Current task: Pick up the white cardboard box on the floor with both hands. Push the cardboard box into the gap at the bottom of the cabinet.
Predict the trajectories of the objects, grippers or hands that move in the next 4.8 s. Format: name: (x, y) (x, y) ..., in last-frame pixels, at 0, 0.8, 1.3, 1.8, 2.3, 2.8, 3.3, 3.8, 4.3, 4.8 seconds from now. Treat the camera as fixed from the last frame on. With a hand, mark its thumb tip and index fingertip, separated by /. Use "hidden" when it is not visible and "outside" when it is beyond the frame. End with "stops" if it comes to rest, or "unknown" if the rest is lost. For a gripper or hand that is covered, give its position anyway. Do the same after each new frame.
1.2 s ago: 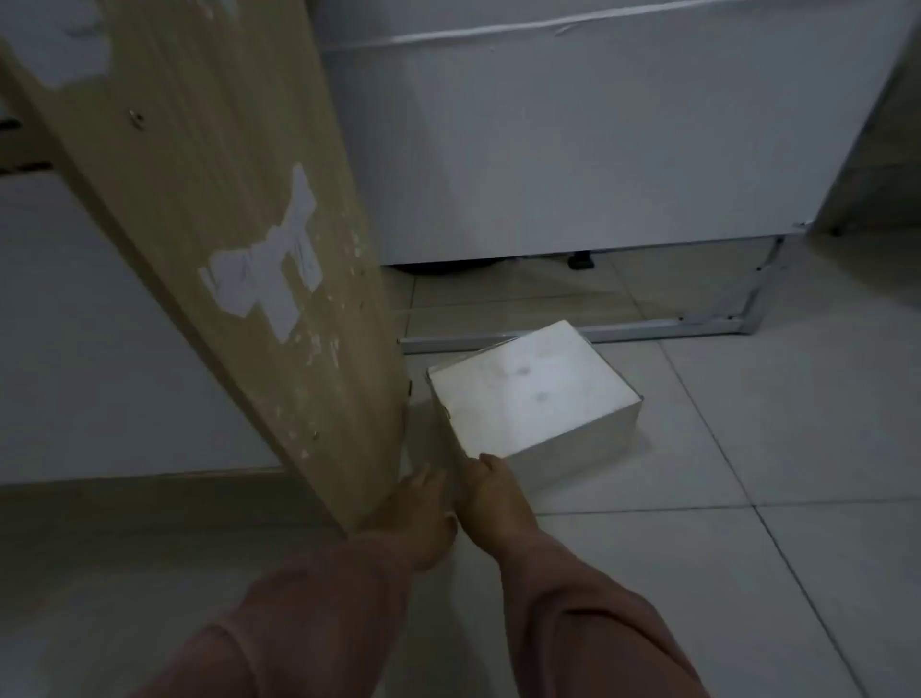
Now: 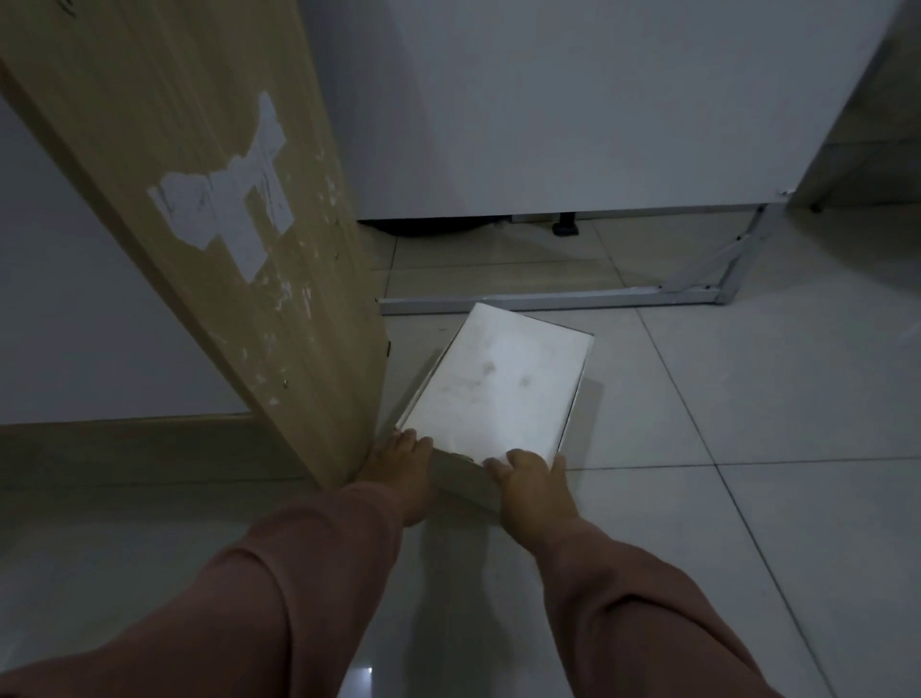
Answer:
white cardboard box: (499, 389) (476, 413) (476, 412) (473, 422) (478, 422) (471, 438) (443, 463) (391, 559) outside outside
left hand: (431, 485)/(426, 433) (419, 470)/(390, 439) (395, 472)/(398, 484) (400, 466)/(405, 480) (397, 435)/(442, 468) (395, 454)/(428, 476) (349, 497)/(384, 508) (244, 590)/(304, 594) outside outside
right hand: (513, 493)/(491, 459) (544, 464)/(559, 433) (565, 470)/(565, 446) (563, 486)/(549, 461) (579, 466)/(563, 435) (550, 427)/(562, 457) (544, 437)/(543, 442) (546, 516)/(539, 552) (430, 697)/outside outside

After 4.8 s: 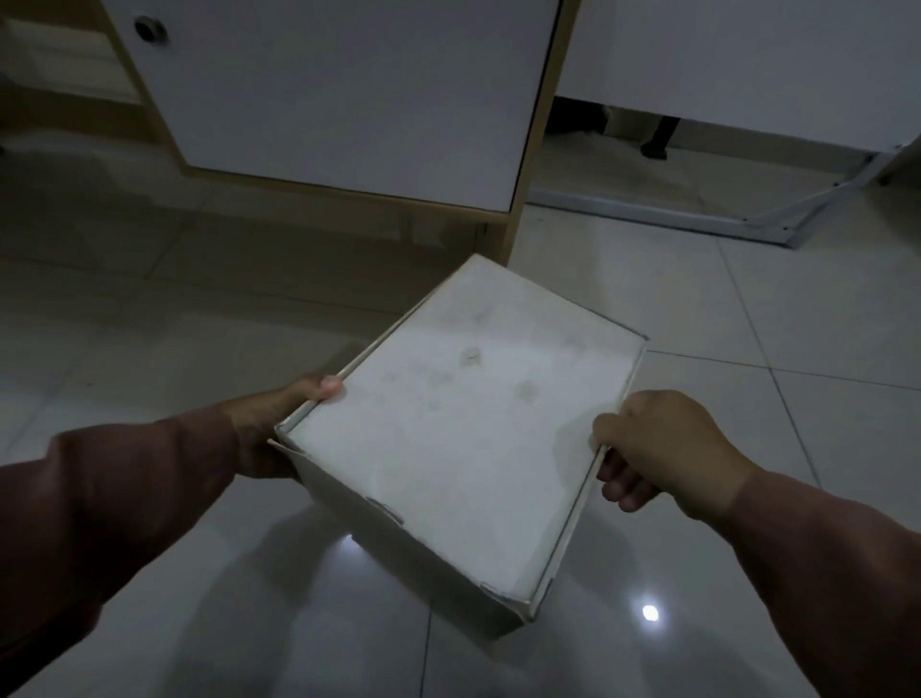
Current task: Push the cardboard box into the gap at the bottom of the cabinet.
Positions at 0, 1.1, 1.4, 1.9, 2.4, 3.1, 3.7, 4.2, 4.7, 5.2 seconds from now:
white cardboard box: (469, 429) (361, 375) (373, 372) (377, 360) (401, 317) (402, 315) (409, 271) (414, 260) (417, 255) (418, 265)
left hand: (323, 415)/(366, 433) (278, 371)/(293, 391) (322, 404)/(295, 370) (354, 540)/(354, 453) (390, 439)/(396, 363) (354, 495)/(355, 405) (385, 387)/(384, 319) (401, 356)/(390, 294) (414, 346)/(396, 282) (412, 361)/(406, 308)
right hand: (602, 442)/(604, 453) (461, 387)/(459, 376) (441, 426)/(446, 390) (420, 539)/(392, 463) (441, 439)/(404, 380) (422, 442)/(414, 381) (425, 380)/(425, 328) (430, 352)/(431, 303) (439, 335)/(433, 291) (455, 364)/(460, 320)

